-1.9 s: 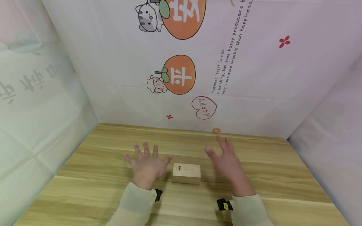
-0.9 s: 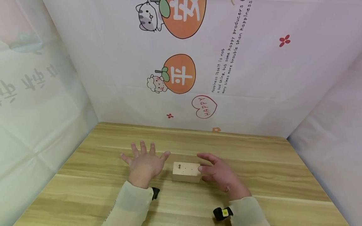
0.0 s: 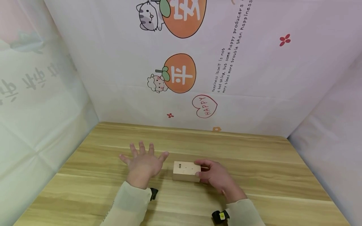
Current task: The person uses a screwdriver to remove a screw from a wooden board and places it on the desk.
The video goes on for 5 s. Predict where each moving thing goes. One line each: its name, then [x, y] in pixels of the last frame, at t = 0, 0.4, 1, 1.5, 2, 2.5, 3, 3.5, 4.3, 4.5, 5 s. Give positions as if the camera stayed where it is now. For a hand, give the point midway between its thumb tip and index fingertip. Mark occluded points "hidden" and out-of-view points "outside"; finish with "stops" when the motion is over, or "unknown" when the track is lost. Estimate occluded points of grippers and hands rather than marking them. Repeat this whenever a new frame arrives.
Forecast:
black-handled screwdriver: hidden hidden [138, 180] [139, 181] [139, 178] [144, 175] [153, 171] [159, 161] [162, 153] [160, 150] [156, 142]
left hand: [163, 148] [166, 151] [136, 160] [146, 171] [145, 169] [149, 168] [159, 165] [165, 157] [167, 151] [167, 150] [163, 141]

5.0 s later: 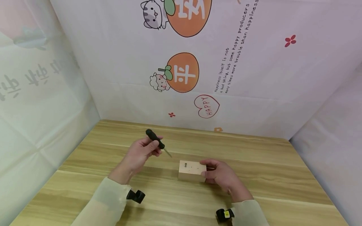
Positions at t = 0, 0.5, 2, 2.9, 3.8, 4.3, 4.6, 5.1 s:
black-handled screwdriver: [157, 141] [156, 138] [172, 143] [175, 145] [178, 145] [180, 145] [182, 146] [183, 146]
left hand: [165, 141] [161, 137] [171, 133] [176, 135] [180, 135] [184, 135] [186, 136] [189, 135]

